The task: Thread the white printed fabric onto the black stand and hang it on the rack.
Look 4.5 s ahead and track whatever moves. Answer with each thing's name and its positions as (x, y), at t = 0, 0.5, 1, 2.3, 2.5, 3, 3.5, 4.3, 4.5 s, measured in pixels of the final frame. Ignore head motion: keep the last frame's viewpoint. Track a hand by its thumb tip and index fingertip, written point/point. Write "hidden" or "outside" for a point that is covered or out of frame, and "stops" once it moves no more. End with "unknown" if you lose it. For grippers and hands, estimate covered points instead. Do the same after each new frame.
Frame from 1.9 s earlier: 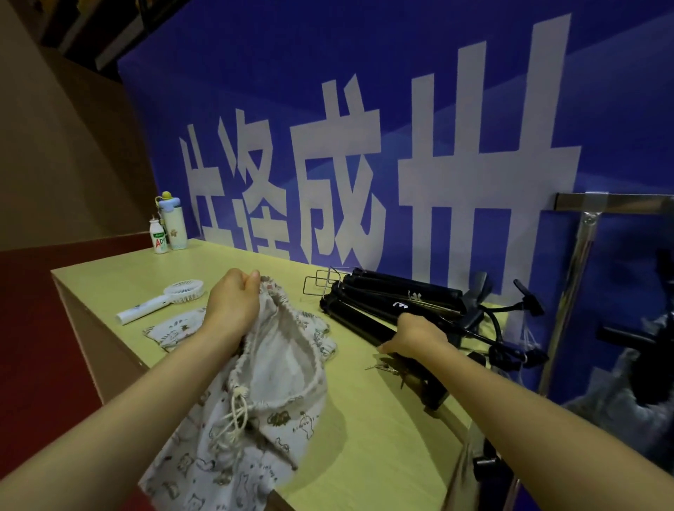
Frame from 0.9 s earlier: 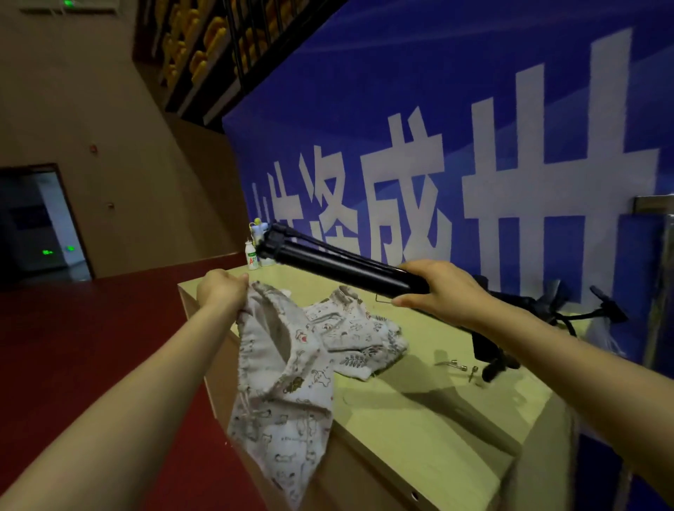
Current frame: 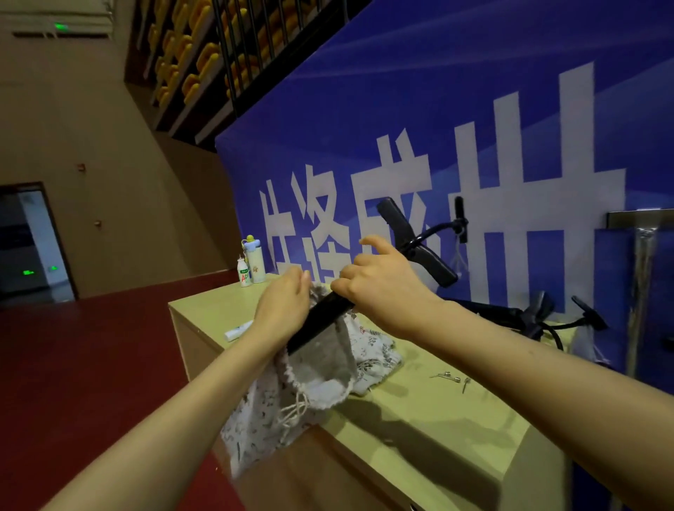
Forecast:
white cat-print drawstring bag: (284, 395) (308, 421) (327, 408) (465, 366) (624, 427) outside outside outside outside
black hand pump (stand): (332, 309) (336, 293) (270, 234) (482, 180) outside outside outside outside outside
left hand: (303, 267)/(298, 286) (349, 301)/(346, 285) (294, 245)/(263, 232) (492, 100)/(498, 133) outside outside outside outside outside
right hand: (355, 298)/(348, 297) (349, 285)/(334, 266) (327, 301)/(340, 346) (495, 153)/(508, 141) (668, 148)/(647, 133) outside outside outside outside

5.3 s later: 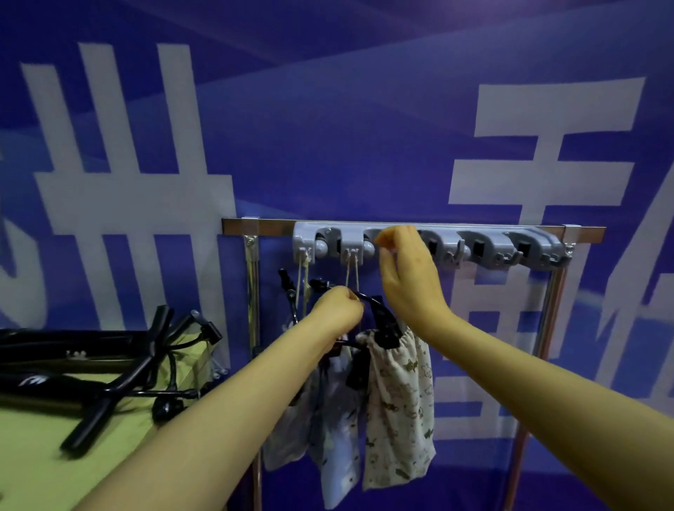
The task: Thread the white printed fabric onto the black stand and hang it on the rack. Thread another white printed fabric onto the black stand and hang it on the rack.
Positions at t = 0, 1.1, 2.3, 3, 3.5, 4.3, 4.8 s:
left hand: (356, 306)/(363, 310) outside outside outside outside outside unknown
right hand: (387, 245)/(379, 245) outside/(9, 460) outside outside outside outside unknown

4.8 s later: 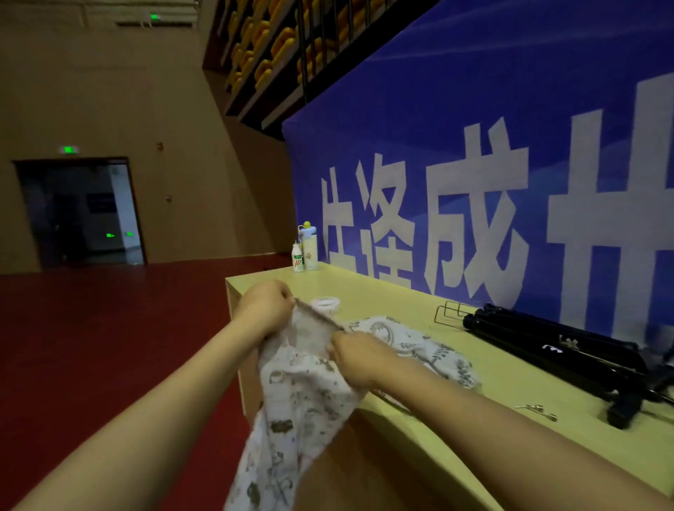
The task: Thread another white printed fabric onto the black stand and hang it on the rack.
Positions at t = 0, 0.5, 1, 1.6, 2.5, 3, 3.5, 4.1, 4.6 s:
white animal-print drawstring bag: (295, 400) (350, 396) (411, 387) (420, 397) (408, 391) (391, 378) (348, 376) (377, 388) (372, 412)
black hand pump (stand): (553, 355) (553, 355) (560, 350) (552, 356) (495, 291) (495, 261) (453, 291) (405, 304) (390, 283)
left hand: (294, 297)/(293, 309) (359, 277)/(361, 291) (427, 276)/(430, 281) (434, 293)/(438, 301) (425, 278)/(428, 291) (377, 274)/(383, 289) (331, 266)/(335, 273) (387, 266)/(391, 286) (352, 291)/(367, 300)
right hand: (331, 349)/(335, 349) (353, 328)/(353, 339) (526, 340)/(538, 334) (557, 358)/(568, 350) (502, 300)/(517, 292) (517, 272)/(525, 259) (491, 304)/(489, 275) (427, 278)/(410, 278) (404, 346)/(418, 343)

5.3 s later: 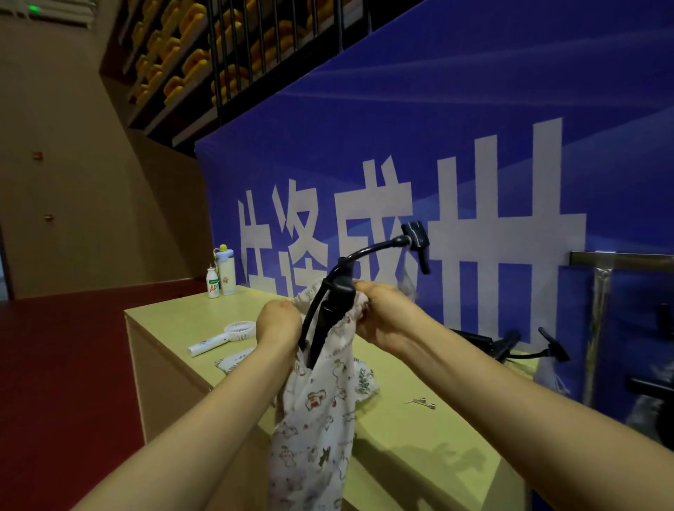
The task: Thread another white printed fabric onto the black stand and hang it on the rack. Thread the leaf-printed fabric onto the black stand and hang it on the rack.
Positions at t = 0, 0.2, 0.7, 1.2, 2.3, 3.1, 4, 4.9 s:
white animal-print drawstring bag: (316, 411) (311, 406) (375, 393) (466, 375) outside outside outside hidden
black hand pump (stand): (331, 311) (321, 299) (393, 294) (507, 286) outside outside outside hidden
left hand: (285, 314)/(291, 313) (278, 292)/(292, 296) unknown

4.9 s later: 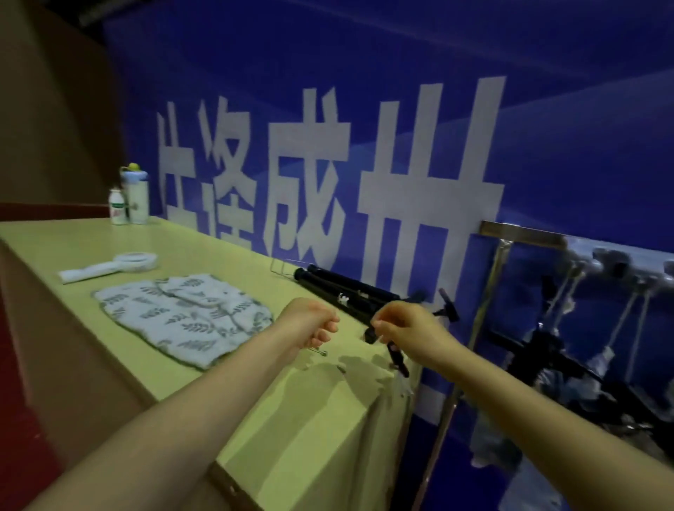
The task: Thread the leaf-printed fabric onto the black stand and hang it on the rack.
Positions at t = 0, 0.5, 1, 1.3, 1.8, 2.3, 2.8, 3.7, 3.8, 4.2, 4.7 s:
leaf-print drawstring bag: (184, 321) (184, 321) (168, 307) (160, 302) (156, 295) (99, 260) outside (202, 313) (216, 312) (221, 312) (193, 316)
black hand pump (stand): (343, 300) (343, 300) (343, 300) (343, 300) (343, 300) (343, 300) (343, 300) (342, 296) (341, 295) (345, 304) (331, 276)
left hand: (332, 312)/(338, 321) (258, 316)/(252, 325) (239, 310)/(237, 320) (243, 346)/(221, 334) (207, 310)/(203, 333) (72, 202)/(96, 222) outside/(2, 212) (218, 222)/(220, 236) (228, 228)/(230, 240) (217, 257)/(220, 270) (183, 247)/(187, 256)
right hand: (373, 320)/(369, 323) (312, 346)/(315, 342) (310, 335)/(313, 341) (253, 320)/(245, 325) (241, 313)/(234, 321) (114, 295)/(119, 298) (107, 295)/(95, 296) (305, 279)/(317, 277) (323, 287)/(336, 280) (348, 300)/(357, 303) (335, 278)/(348, 280)

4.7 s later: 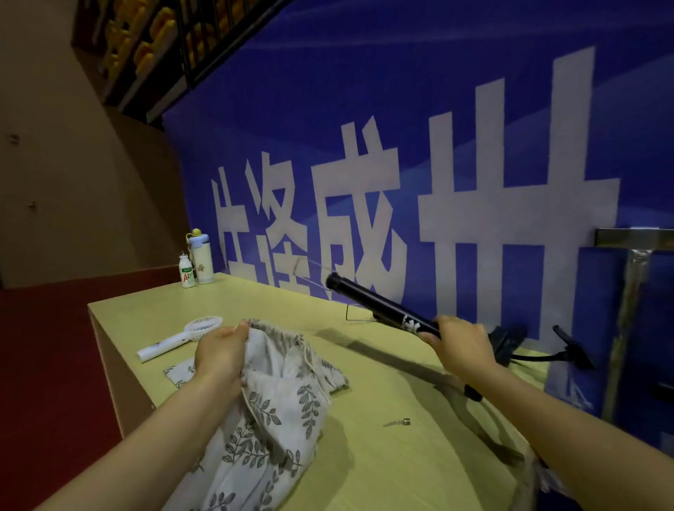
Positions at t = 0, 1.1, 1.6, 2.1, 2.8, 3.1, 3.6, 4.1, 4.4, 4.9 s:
leaf-print drawstring bag: (263, 421) (208, 434) (231, 438) (242, 453) (236, 489) (347, 479) outside hidden hidden hidden
black hand pump (stand): (405, 319) (334, 330) (316, 331) (291, 300) (277, 207) (369, 175) outside outside outside outside
left hand: (245, 320)/(250, 328) (169, 300)/(180, 288) (281, 301)/(300, 302) (311, 307)/(295, 302) (307, 196)/(281, 208) (404, 184)/(366, 190) outside outside unknown
right hand: (416, 328)/(430, 328) (367, 349)/(367, 319) (344, 337)/(334, 305) (321, 321)/(332, 312) (324, 358)/(356, 378) (462, 248)/(473, 305) outside unknown

